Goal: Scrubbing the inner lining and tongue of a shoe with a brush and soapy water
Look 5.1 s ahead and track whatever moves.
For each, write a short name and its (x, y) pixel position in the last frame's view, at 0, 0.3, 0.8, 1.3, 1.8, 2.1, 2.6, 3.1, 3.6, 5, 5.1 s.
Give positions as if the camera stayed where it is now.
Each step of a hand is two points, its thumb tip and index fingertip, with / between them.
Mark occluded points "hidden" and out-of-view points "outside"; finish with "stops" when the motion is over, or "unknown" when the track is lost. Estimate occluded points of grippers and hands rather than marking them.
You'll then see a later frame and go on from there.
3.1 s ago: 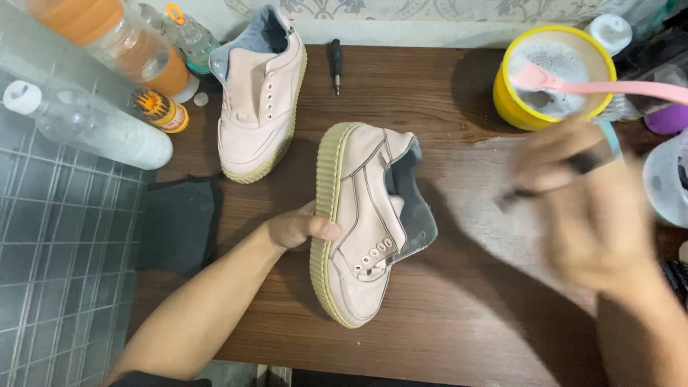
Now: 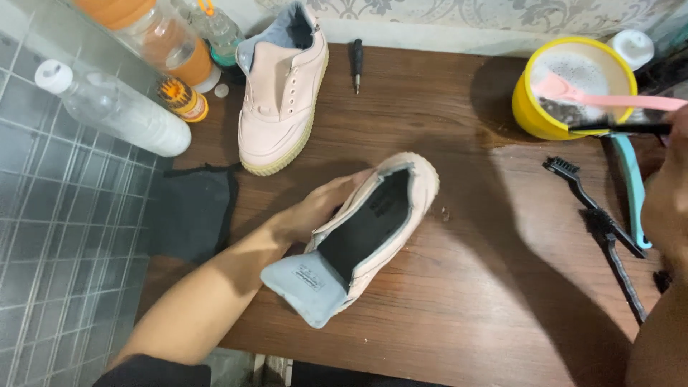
pale pink sneaker: (360, 234) (366, 265) (352, 257) (366, 232) (380, 252) (389, 270) (385, 263) (387, 265) (386, 264) (397, 271) (398, 274)
black long-handled brush: (634, 129) (491, 240) (465, 179) (550, 213) (490, 251) (414, 225) hidden hidden hidden (443, 214) (461, 209)
left hand: (362, 175)/(396, 173) (386, 204)/(408, 210) (357, 175)/(386, 183) (326, 158)/(353, 138) (340, 176)/(365, 157) (352, 177)/(361, 189) (350, 166)/(368, 203) (355, 163)/(375, 202) (358, 166)/(353, 197) (360, 175)/(355, 203) (364, 177)/(360, 204)
right hand: (687, 130)/(654, 144) (473, 241)/(453, 206) (394, 249)/(365, 235) (551, 230)/(515, 199) (493, 275)/(505, 259) (422, 256)/(422, 236) (405, 281)/(402, 247) (417, 293)/(417, 262) (424, 268)/(415, 247) (447, 224)/(428, 222) (452, 218)/(432, 216)

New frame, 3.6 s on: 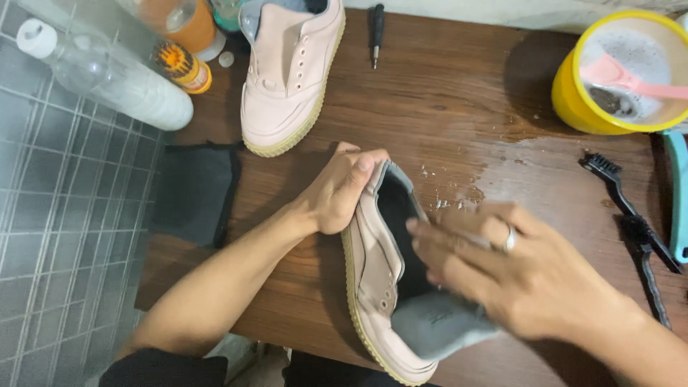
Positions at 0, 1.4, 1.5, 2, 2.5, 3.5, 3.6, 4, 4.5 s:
pale pink sneaker: (392, 271) (404, 279) (405, 282) (404, 282) (403, 283) (411, 284) (411, 285) (406, 279) (418, 286)
black long-handled brush: hidden (461, 227) (484, 224) (464, 239) (462, 244) (458, 240) (475, 247) (448, 242) (451, 242)
left hand: (368, 163)/(362, 193) (370, 172)/(363, 200) (374, 175)/(369, 200) (373, 173)/(364, 200) (371, 173)/(369, 200) (371, 177)/(377, 207) (370, 175)/(375, 206) (365, 156)/(370, 199) (373, 180)/(382, 211)
right hand: (434, 281)/(426, 257) (466, 239)/(443, 234) (473, 235)/(449, 228) (455, 251)/(439, 236) (456, 255)/(442, 248) (458, 262)/(445, 247) (462, 260)/(449, 256) (451, 247)/(439, 249) (456, 255)/(444, 249)

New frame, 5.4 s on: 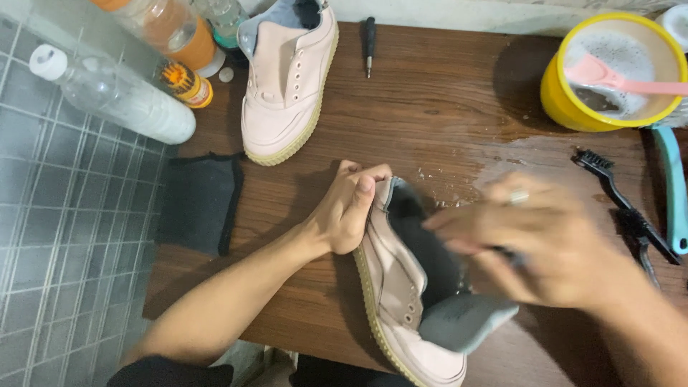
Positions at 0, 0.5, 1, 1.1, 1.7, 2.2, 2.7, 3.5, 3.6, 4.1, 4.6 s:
black long-handled brush: (460, 231) (446, 234) (441, 236) (468, 234) (461, 224) (445, 240) (459, 226) (485, 222) (453, 225) (443, 238) (454, 232)
left hand: (367, 180)/(372, 213) (366, 182)/(372, 211) (367, 182)/(370, 214) (367, 181)/(370, 214) (369, 181)/(372, 212) (367, 177)/(368, 207) (355, 164)/(379, 191) (371, 178)/(380, 217) (371, 179)/(375, 217) (369, 178)/(380, 216) (369, 177)/(381, 214)
right hand: (460, 246)/(448, 238) (446, 255)/(435, 247) (443, 250)/(430, 249) (455, 250)/(438, 242) (458, 239)/(443, 237) (429, 248)/(427, 248) (449, 243)/(435, 239) (475, 242)/(456, 234) (456, 236)/(441, 231) (439, 250)/(434, 246) (440, 246)/(438, 245)

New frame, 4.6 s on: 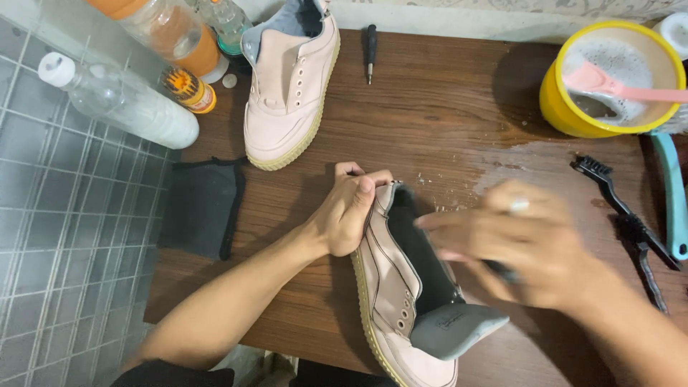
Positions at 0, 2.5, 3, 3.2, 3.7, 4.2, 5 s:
pale pink sneaker: (406, 285) (397, 293) (392, 295) (391, 286) (393, 276) (401, 269) (407, 268)
black long-handled brush: (451, 236) hidden outside (681, 70) (464, 205) (490, 226) (483, 195)
left hand: (369, 182)/(380, 218) (370, 203)/(407, 198) (366, 184)/(399, 199) (359, 162)/(392, 187) (395, 141)/(416, 190) (395, 140)/(415, 189) (396, 134)/(428, 178)

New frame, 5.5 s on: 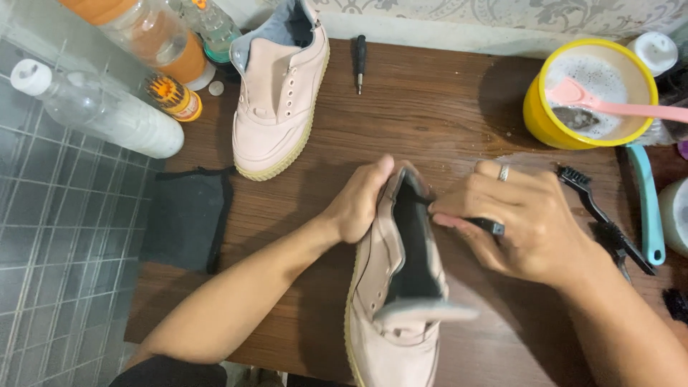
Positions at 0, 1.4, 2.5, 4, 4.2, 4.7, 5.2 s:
pale pink sneaker: (398, 277) (412, 280) (410, 280) (414, 284) (415, 283) (396, 279) (394, 281)
black long-handled brush: (451, 213) (447, 232) (449, 229) (476, 232) (459, 232) (448, 234) (450, 234)
left hand: (389, 158)/(422, 195) (398, 174)/(423, 199) (391, 150)/(427, 195) (394, 153)/(427, 197) (391, 152)/(421, 198) (395, 149)/(420, 194) (398, 151)/(420, 193)
right hand: (441, 215)/(440, 217) (447, 228)/(448, 230) (450, 229)/(454, 230) (465, 234)/(462, 240) (448, 231)/(459, 235) (442, 232)/(442, 227) (447, 227)/(447, 229)

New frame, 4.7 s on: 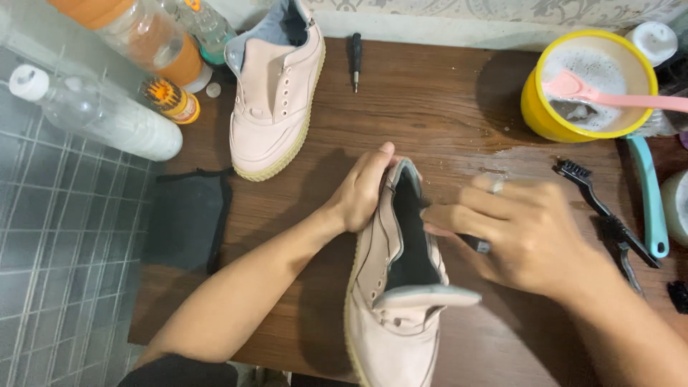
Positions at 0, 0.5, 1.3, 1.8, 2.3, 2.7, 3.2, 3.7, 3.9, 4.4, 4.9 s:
pale pink sneaker: (396, 274) (393, 276) (400, 275) (413, 273) (403, 276) (406, 277) (428, 273) (427, 276) (423, 279) (412, 282) (403, 284)
black long-handled brush: (446, 227) (448, 228) (442, 234) (455, 226) (475, 219) (455, 223) (453, 219) (462, 230) (482, 226) (478, 223) (528, 201)
left hand: (392, 143)/(419, 188) (395, 145)/(419, 188) (386, 146)/(414, 191) (387, 147)/(421, 190) (391, 149)/(399, 191) (388, 149)/(409, 190) (381, 150)/(399, 193) (386, 152)/(419, 192) (385, 153)/(421, 187) (391, 156)/(411, 195) (387, 160)/(422, 202)
right hand: (439, 225)/(440, 221) (445, 220)/(444, 222) (441, 225)/(436, 228) (455, 226)/(453, 226) (454, 217)/(458, 217) (446, 221)/(449, 222) (451, 219)/(461, 221) (454, 230)/(455, 227) (463, 224)/(471, 226) (448, 226)/(455, 220) (614, 253)/(570, 234)

